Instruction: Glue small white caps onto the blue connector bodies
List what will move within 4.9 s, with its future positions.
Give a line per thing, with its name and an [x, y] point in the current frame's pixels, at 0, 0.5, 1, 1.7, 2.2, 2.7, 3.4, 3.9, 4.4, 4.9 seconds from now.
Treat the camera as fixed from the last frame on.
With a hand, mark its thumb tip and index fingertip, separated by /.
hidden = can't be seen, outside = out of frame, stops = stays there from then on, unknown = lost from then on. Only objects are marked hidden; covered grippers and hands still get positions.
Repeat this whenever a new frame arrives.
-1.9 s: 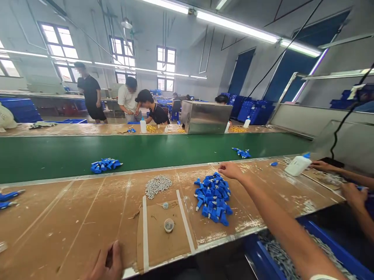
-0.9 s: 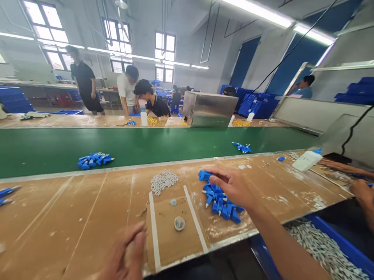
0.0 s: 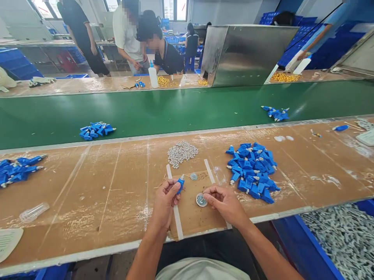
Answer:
blue connector body with white tip: [180, 185] [175, 189] [183, 196] [199, 201] [199, 203] [196, 203] [172, 196] [171, 199] [175, 197] [193, 194]
thin wooden glue stick: hidden [203, 200] [208, 193] [208, 192] [209, 193] [207, 193] [189, 177] stops
small white cap: hidden hidden hidden hidden hidden hidden hidden [174, 170] [193, 172] [210, 182]
left hand: [181, 183]/[180, 183] [175, 186]/[175, 188] [182, 191]/[184, 192] [196, 194]/[201, 199] [195, 195]/[199, 202] [193, 195]/[194, 201] [169, 191]/[170, 194] [168, 193]/[170, 198] [172, 191]/[174, 193] [190, 188]/[191, 191]
right hand: [204, 194]/[203, 197] [203, 199]/[199, 201] [213, 189]/[210, 190] [216, 191]/[212, 190] [214, 193]/[211, 192] [214, 191]/[211, 191] [191, 166]/[191, 169] [177, 168]/[177, 171] [194, 171]/[195, 172] [210, 182]/[207, 182]

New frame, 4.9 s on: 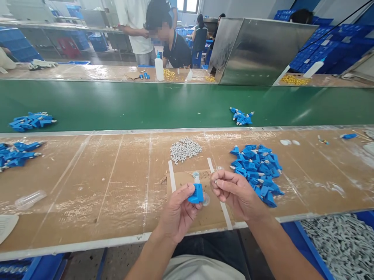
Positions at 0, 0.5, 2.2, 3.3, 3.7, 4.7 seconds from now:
blue connector body with white tip: [197, 193] [192, 194] hidden [196, 197] [196, 199] [196, 202]
small white cap: [216, 181] [214, 184] [220, 192] [201, 190] [201, 193] [201, 196]
right hand: [217, 181]/[212, 181] [217, 185]/[213, 182] [224, 191]/[216, 193] [203, 189]/[203, 197] [202, 192]/[204, 200] [207, 193]/[196, 187]

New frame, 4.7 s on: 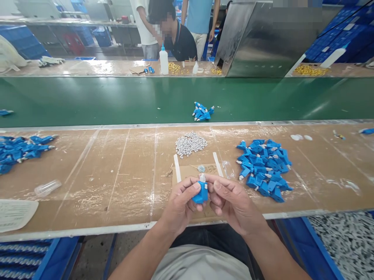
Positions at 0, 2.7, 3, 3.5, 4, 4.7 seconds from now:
blue connector body with white tip: [202, 192] [139, 145] stops
bunch of blue connector bodies: [203, 112] [170, 116] [169, 112] [214, 112] [264, 141] [272, 141]
left hand: [201, 184]/[205, 190] [166, 118]/[169, 105] [166, 118]/[168, 109] [212, 121]/[215, 107] [261, 148]/[259, 133] [276, 126]/[270, 127]
right hand: [213, 184]/[202, 178] [175, 125]/[181, 108] [168, 117]/[171, 110] [215, 127]/[217, 111] [284, 143]/[282, 132] [305, 140]/[297, 138]

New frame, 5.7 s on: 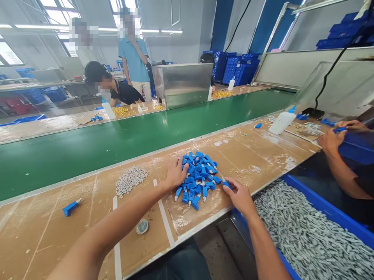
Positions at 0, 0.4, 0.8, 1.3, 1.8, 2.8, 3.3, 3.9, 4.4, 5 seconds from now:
blue connector body with white tip: [226, 185] [194, 211] [135, 227] [125, 239] [135, 222] [122, 236] [111, 227] [119, 226] [121, 229] [128, 236]
thin wooden glue stick: [135, 206] [135, 206] [135, 206] [135, 206] [135, 206] [135, 206] [135, 206] [147, 233] [146, 227] [138, 220]
left hand: [188, 160]/[183, 155] [185, 223]/[184, 208] [129, 229]/[138, 221] [118, 242]/[130, 235] [126, 228]/[134, 212] [119, 229]/[123, 239] [107, 227]/[117, 221] [116, 224]/[122, 221] [117, 227]/[124, 223] [125, 230]/[132, 232]
right hand: [226, 185]/[225, 178] [196, 216]/[198, 195] [164, 230]/[163, 210] [125, 236]/[127, 225] [138, 218]/[137, 224] [123, 228]/[126, 231] [149, 219]/[151, 214] [141, 230]/[138, 230] [145, 224]/[145, 229] [136, 217]/[136, 215]

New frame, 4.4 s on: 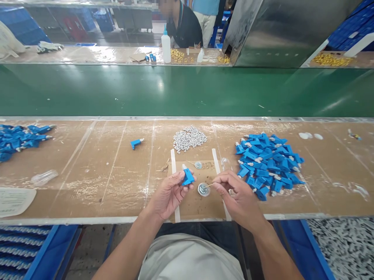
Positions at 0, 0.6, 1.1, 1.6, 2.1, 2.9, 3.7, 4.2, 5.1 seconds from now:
blue connector body with white tip: [188, 177] [202, 188] [201, 189] [201, 190] [194, 188] [174, 180] [177, 187] [175, 179] [182, 179]
thin wooden glue stick: [209, 185] [217, 178] [208, 180] [206, 180] [209, 182] hidden hidden hidden hidden
small white cap: hidden hidden hidden hidden hidden [179, 150] hidden hidden [192, 174]
left hand: [185, 174]/[191, 173] [200, 182]/[204, 186] [200, 182]/[203, 186] [200, 183]/[203, 184] [193, 182]/[195, 181] [172, 175]/[173, 173] [173, 184]/[177, 182] [171, 188]/[179, 185] [180, 172]/[184, 170]
right hand: [216, 184]/[214, 188] [230, 178]/[229, 176] [218, 183]/[218, 178] [215, 185]/[213, 182] [222, 183]/[221, 182] [183, 150]/[180, 154] unknown

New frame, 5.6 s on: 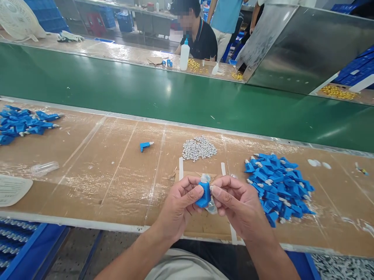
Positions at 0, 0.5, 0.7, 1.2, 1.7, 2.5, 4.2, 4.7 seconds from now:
blue connector body with white tip: [204, 194] [201, 200] [202, 201] [204, 204] [203, 203] [210, 211] hidden hidden
small white cap: [212, 187] [216, 189] [214, 192] [215, 197] [211, 197] [220, 206] hidden hidden
left hand: [203, 187]/[204, 187] [201, 188]/[203, 197] [203, 191]/[204, 199] [204, 192]/[208, 201] [202, 192]/[204, 202] [211, 198]/[207, 211] unknown
right hand: [214, 188]/[212, 191] [219, 190]/[216, 193] [217, 194]/[212, 196] [221, 199]/[218, 205] [225, 203]/[213, 202] [221, 207]/[206, 198] unknown

